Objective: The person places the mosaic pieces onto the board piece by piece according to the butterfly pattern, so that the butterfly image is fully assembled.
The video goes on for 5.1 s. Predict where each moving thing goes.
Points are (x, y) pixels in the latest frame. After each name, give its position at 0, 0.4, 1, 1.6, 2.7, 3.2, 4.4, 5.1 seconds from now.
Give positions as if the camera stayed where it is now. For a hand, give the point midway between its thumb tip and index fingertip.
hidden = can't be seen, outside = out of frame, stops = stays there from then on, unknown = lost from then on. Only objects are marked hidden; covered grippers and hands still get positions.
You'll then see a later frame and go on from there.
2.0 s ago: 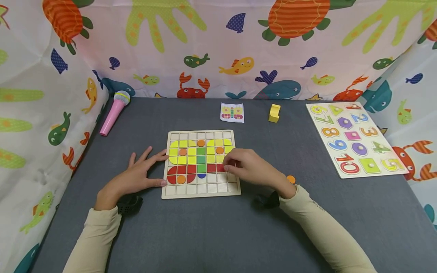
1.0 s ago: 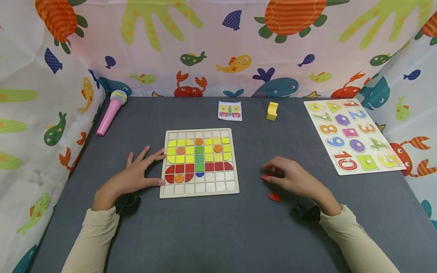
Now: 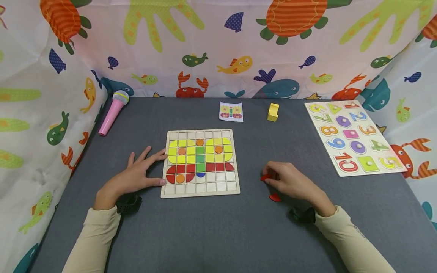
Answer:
red quarter-circle mosaic piece: (264, 177) (257, 170) (230, 166) (215, 172) (211, 176) stops
right hand: (264, 178) (256, 171) (231, 168) (215, 171) (214, 175) (217, 175) (272, 172) (286, 177)

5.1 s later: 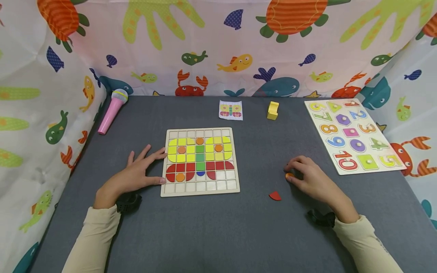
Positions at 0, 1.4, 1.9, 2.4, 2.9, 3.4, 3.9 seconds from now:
orange round mosaic piece: (290, 176) (246, 168) (229, 169) (221, 173) stops
right hand: (286, 175) (247, 167) (231, 168) (223, 172) (222, 173) (223, 176) (236, 176)

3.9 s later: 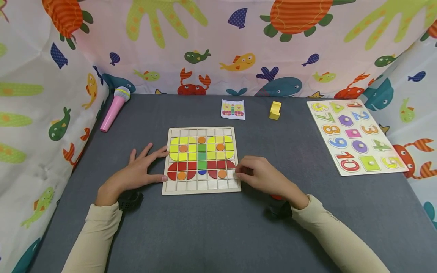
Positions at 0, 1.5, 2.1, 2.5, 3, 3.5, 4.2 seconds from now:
red quarter-circle mosaic piece: hidden (275, 195) (274, 192) (275, 184) (266, 169) (256, 164) (235, 169)
right hand: (237, 175) (272, 193) (272, 194) (273, 182) (265, 170) (256, 163) (237, 169)

